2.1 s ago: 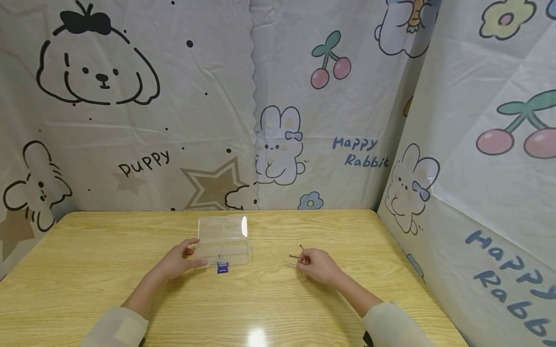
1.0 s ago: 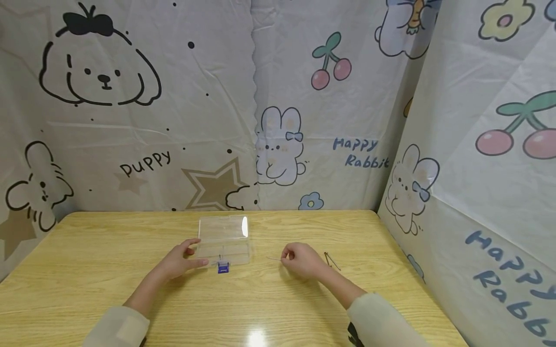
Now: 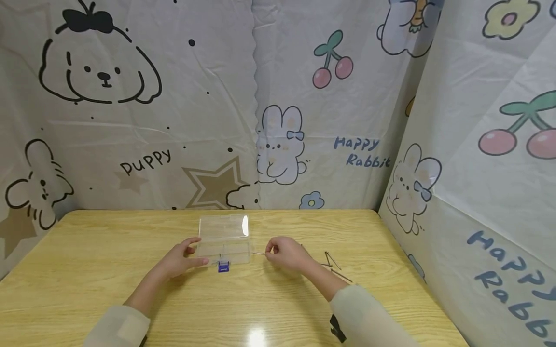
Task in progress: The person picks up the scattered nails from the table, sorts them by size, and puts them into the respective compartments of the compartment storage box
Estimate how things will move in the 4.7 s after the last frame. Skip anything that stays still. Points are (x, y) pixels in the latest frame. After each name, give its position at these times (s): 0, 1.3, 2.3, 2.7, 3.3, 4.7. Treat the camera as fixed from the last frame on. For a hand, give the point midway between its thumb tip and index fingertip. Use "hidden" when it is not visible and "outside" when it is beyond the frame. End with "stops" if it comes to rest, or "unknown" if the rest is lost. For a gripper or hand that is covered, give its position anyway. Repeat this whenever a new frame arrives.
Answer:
thin silver nail: (260, 254) (237, 254) stops
right hand: (267, 253) (246, 252) (243, 252) (246, 250) (266, 248) (306, 254)

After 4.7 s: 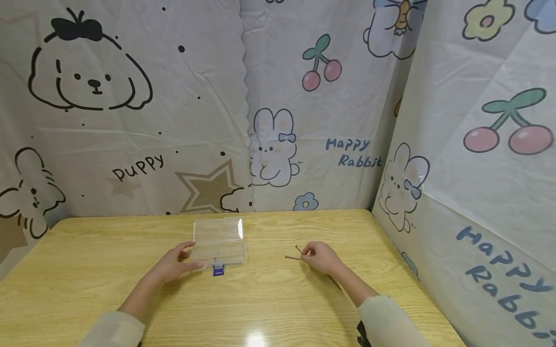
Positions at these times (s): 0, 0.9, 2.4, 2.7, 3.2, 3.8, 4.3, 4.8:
dark metal nail: (293, 257) (293, 258) (289, 254) (282, 253) (270, 251) (256, 253) (244, 256) (234, 257)
right hand: (300, 255) (303, 256) (295, 254) (289, 253) (277, 251) (264, 252) (252, 254) (243, 256)

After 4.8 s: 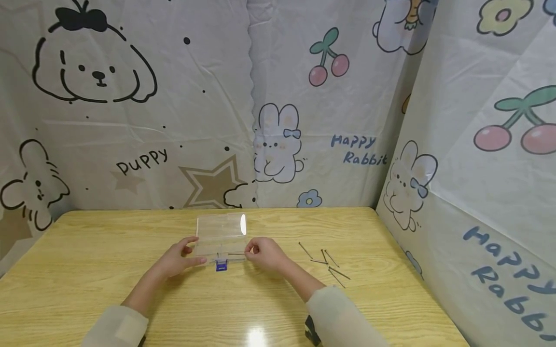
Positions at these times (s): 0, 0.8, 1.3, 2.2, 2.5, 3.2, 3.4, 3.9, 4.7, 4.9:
right hand: (247, 252) (243, 251) (242, 251) (257, 248) (273, 245) (304, 250) (311, 253) (324, 257) stops

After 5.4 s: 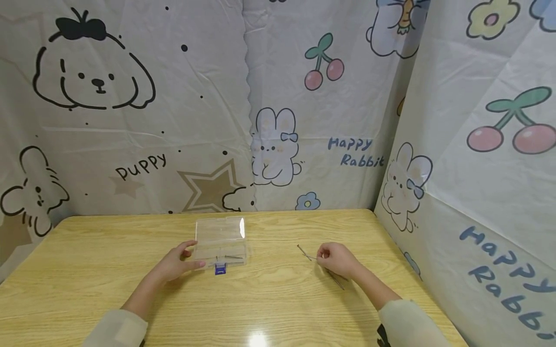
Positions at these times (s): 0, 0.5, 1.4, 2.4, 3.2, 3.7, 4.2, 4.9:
gray metal nail: (311, 257) (300, 255) (271, 253) (243, 253) (232, 256) (232, 256) (233, 257) hidden
right hand: (316, 257) (307, 255) (280, 252) (253, 251) (241, 254) (241, 254) (244, 252) (278, 247)

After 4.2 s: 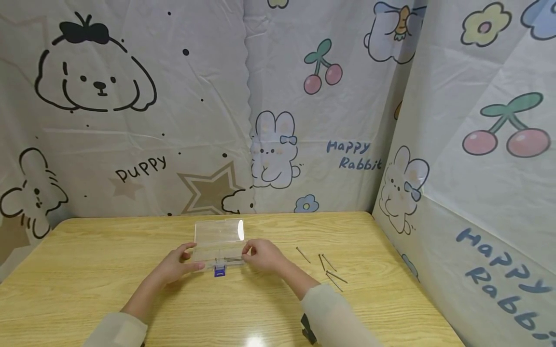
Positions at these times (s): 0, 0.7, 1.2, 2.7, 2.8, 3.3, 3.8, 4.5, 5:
gray metal nail: (321, 262) hidden hidden (321, 261) (320, 261) (316, 259) (309, 255) (296, 254) (287, 255)
right hand: (244, 254) (277, 249) (299, 251) (322, 264) (322, 264) (321, 260) (313, 257) (300, 255) (293, 256)

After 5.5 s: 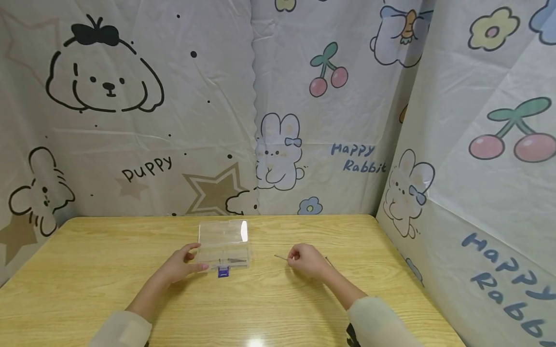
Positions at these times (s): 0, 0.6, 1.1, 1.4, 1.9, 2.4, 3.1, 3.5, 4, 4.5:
gray metal nail: (281, 257) (270, 256) (258, 256) (253, 255) (245, 257) (238, 256) (234, 256) (233, 256) (234, 257) (236, 260)
right hand: (288, 259) (277, 257) (266, 257) (262, 257) (255, 257) (247, 256) stops

